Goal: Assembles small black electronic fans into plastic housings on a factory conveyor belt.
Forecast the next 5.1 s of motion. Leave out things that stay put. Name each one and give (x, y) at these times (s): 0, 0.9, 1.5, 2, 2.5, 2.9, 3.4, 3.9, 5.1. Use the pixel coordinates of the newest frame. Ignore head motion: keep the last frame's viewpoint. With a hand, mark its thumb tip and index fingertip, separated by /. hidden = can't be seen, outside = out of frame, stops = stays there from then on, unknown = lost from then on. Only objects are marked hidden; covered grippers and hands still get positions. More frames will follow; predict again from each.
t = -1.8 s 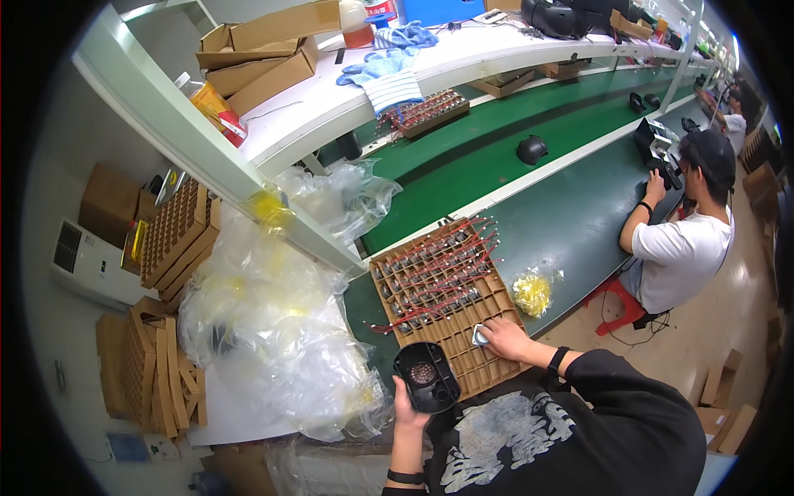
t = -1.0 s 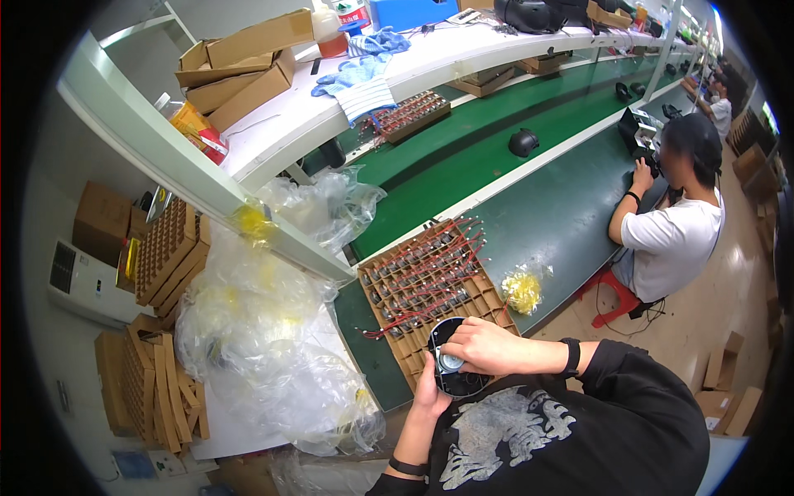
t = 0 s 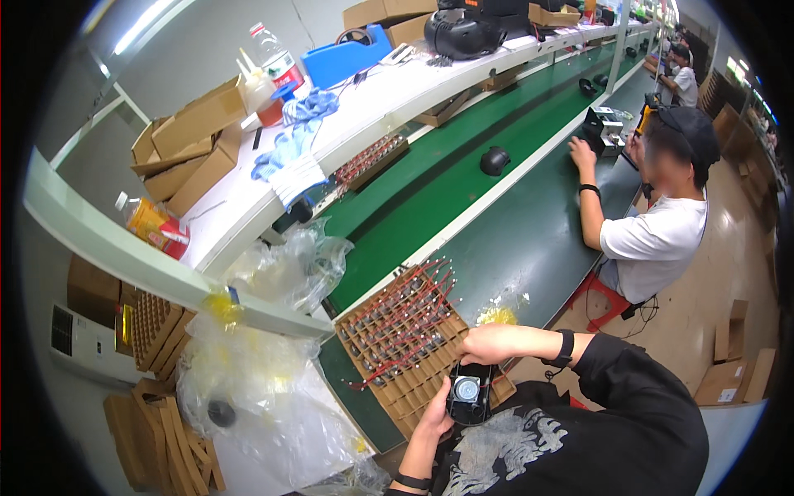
black plastic housing with grille: (469, 392) (527, 243) (535, 243) (535, 243) hidden hidden hidden hidden hidden
small silver speaker-like fan unit: (466, 389) (535, 237) hidden hidden hidden hidden hidden hidden hidden
black plastic housing with grille: (222, 413) (222, 413) (222, 413) (217, 411) (230, 417) (246, 420) (331, 472) outside (214, 388)
clear plastic bag: (292, 440) (280, 442) (285, 441) (252, 432) (275, 433) (236, 434) (274, 448) (189, 428) (202, 352)
left hand: (446, 376)/(471, 375) (317, 456)/(314, 451) (290, 414)/(277, 413) (221, 404)/(207, 406) (239, 418)/(233, 416) (248, 421)/(234, 419) (347, 479)/(333, 475) outside/(272, 492) (199, 392)/(195, 390)
right hand: (472, 365)/(464, 355) (548, 244)/(549, 248) (561, 277)/(560, 278) (512, 325)/(513, 328) (489, 340)/(492, 342) (372, 405)/(369, 397) (310, 413)/(320, 417) (205, 376)/(196, 358) (284, 438)/(258, 417)

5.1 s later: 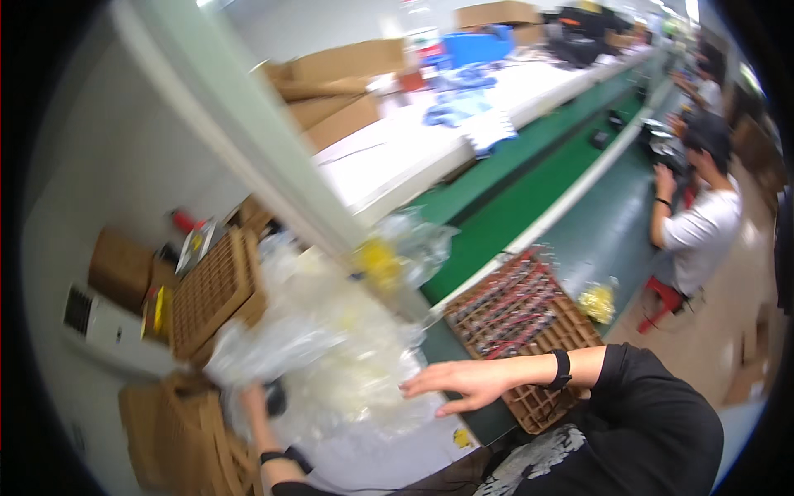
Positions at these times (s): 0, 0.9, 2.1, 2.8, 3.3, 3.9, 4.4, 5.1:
black plastic housing with grille: (273, 398) (486, 405) (552, 346) (502, 353) (570, 361) (559, 250) (552, 340) (552, 340)
black plastic curved cover: hidden (578, 372) (716, 269) (602, 310) (697, 271) (694, 289) (597, 357) (546, 330)
clear plastic bag: (273, 351) (372, 476) stops
left hand: (254, 403)/(247, 401) (448, 414)/(461, 403) (565, 363)/(532, 354) (498, 347)/(482, 341) (549, 350)/(550, 336) (572, 371)/(582, 377) (478, 396)/(497, 400) (440, 383)/(449, 365)
right hand: (430, 432)/(393, 413) (573, 365)/(544, 339) (593, 346)/(593, 336) (605, 343)/(605, 344) (598, 331)/(575, 296) (577, 232)/(554, 240) (565, 366)/(539, 325) (585, 297)/(589, 294)

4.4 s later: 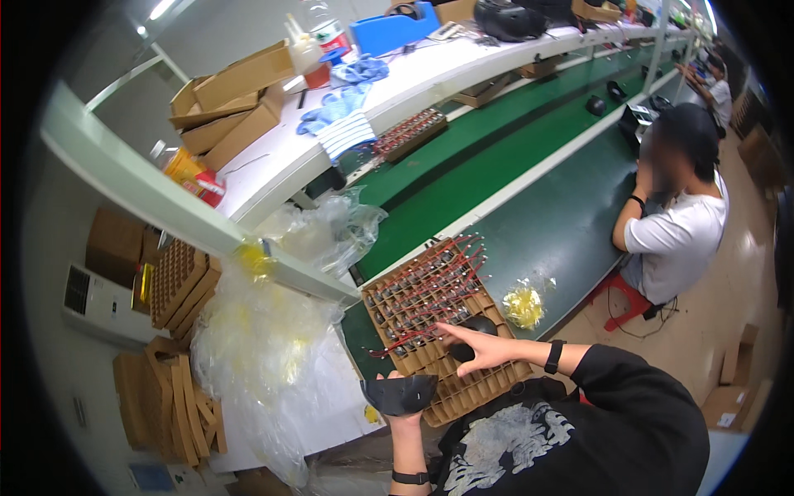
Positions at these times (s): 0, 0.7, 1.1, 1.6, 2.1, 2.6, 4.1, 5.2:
black plastic housing with grille: (471, 337) (471, 337) (471, 337) (471, 337) (466, 344) (423, 386) (411, 398) (426, 397)
black plastic curved cover: (399, 394) (375, 353) (459, 335) (478, 195) (528, 137) stops
small silver speaker-like fan unit: hidden hidden hidden hidden hidden hidden (481, 364) (419, 402)
left hand: (374, 378)/(388, 386) (341, 358)/(353, 343) (414, 334)/(436, 318) (418, 386)/(420, 378) (414, 379)/(418, 370) (390, 394)/(432, 368) (384, 399)/(420, 376) (398, 389)/(433, 377)
right hand: (456, 374)/(439, 325) (524, 299)/(531, 296) (486, 367)/(467, 302) (473, 180)/(476, 187) (489, 361)/(453, 337) (443, 375)/(448, 388) (509, 347)/(507, 335) (439, 412)/(421, 396)

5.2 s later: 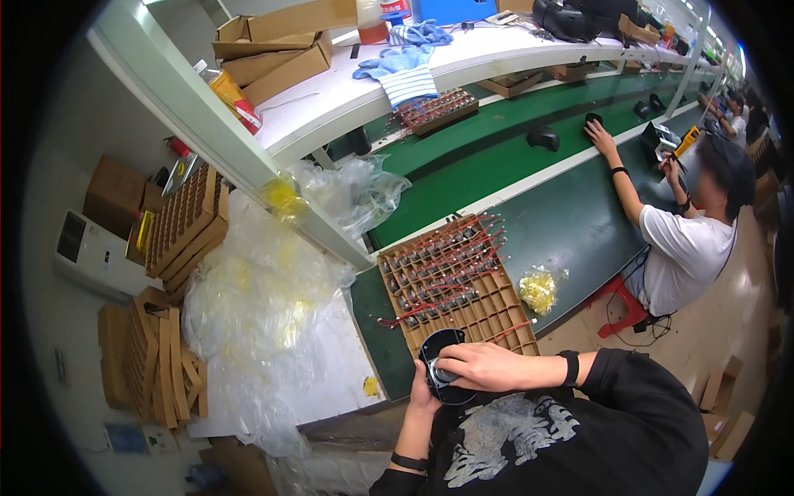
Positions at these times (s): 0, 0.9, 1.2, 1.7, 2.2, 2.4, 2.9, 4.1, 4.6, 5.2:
black plastic housing with grille: (448, 367) (419, 384) (469, 378) (540, 213) (553, 197) (551, 192) (580, 320) hidden hidden hidden
small silver speaker-like fan unit: (442, 371) (411, 382) (463, 376) (527, 222) (554, 195) hidden hidden hidden hidden hidden
left hand: (411, 359)/(446, 351) (396, 369)/(430, 360) (439, 359)/(481, 353) (425, 370)/(444, 350) (428, 444)/(430, 425) (440, 468)/(438, 451) (464, 491)/(463, 482) outside outside outside
right hand: (458, 385)/(443, 366) (425, 392)/(416, 373) (473, 357)/(464, 346) (546, 219)/(545, 213) (561, 205)/(558, 205) (555, 188)/(553, 191) (510, 445)/(495, 442) (395, 460)/(395, 459) (387, 456)/(387, 457) (393, 469)/(392, 469)

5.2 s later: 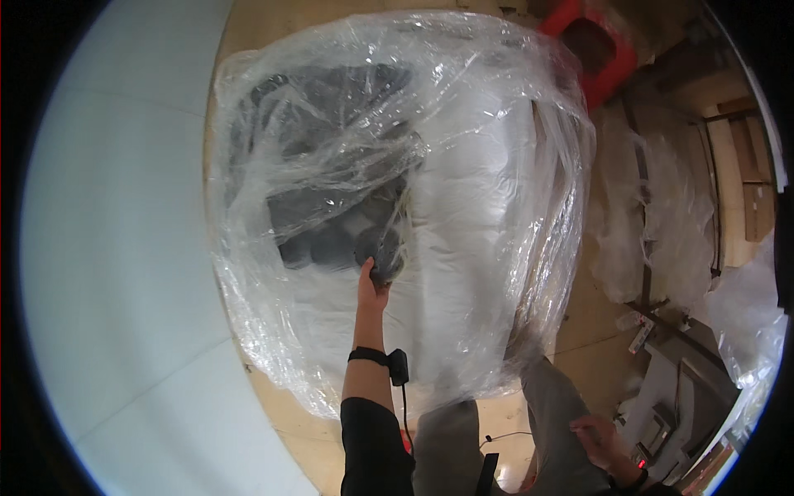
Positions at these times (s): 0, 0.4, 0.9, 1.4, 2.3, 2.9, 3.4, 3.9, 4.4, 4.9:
clear plastic bag: (744, 316) (744, 316) (744, 316) (744, 316) (744, 316) (744, 316) (740, 326) (708, 221) (730, 186) (747, 153)
clear bag of black housings: (341, 217) (373, 289) (479, 445) outside hidden hidden (751, 363) stops
left hand: (368, 259)/(372, 253) (404, 350)/(416, 344) outside/(451, 495) outside unknown
right hand: (579, 432)/(578, 428) (530, 435)/(535, 409) (599, 359)/(567, 365) (586, 440)/(561, 437) unknown

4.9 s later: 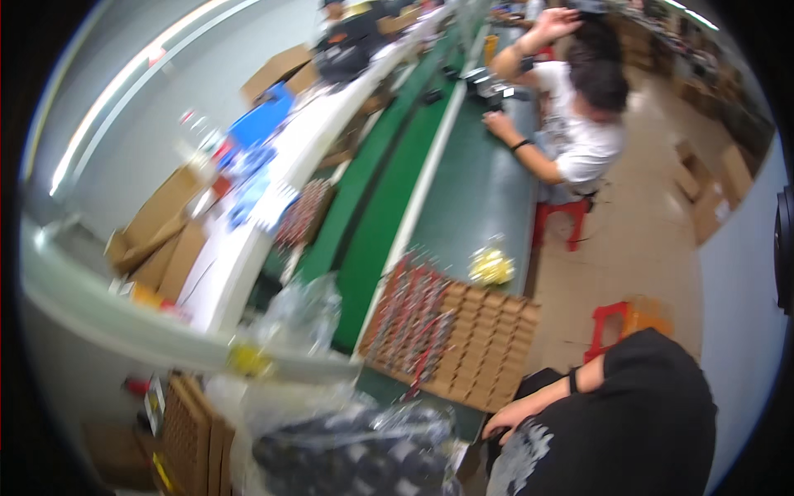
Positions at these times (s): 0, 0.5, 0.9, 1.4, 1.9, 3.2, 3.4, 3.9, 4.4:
clear bag of black housings: (354, 453) (354, 453) (354, 453) (359, 461) (358, 466) (357, 460) (355, 461) (369, 458) (367, 463)
left hand: (245, 440)/(241, 434) outside outside (417, 477)/(403, 470) outside (408, 464)/(389, 459) (400, 419)/(385, 403) (396, 410)/(385, 397) (415, 493)/(406, 488)
right hand: (499, 444)/(482, 437) (506, 456)/(493, 445) (470, 465)/(455, 460) (418, 473)/(408, 465) (413, 444)/(406, 428) (447, 470)/(441, 456) (422, 448)/(418, 435) (497, 439)/(501, 429) (457, 462)/(434, 462)

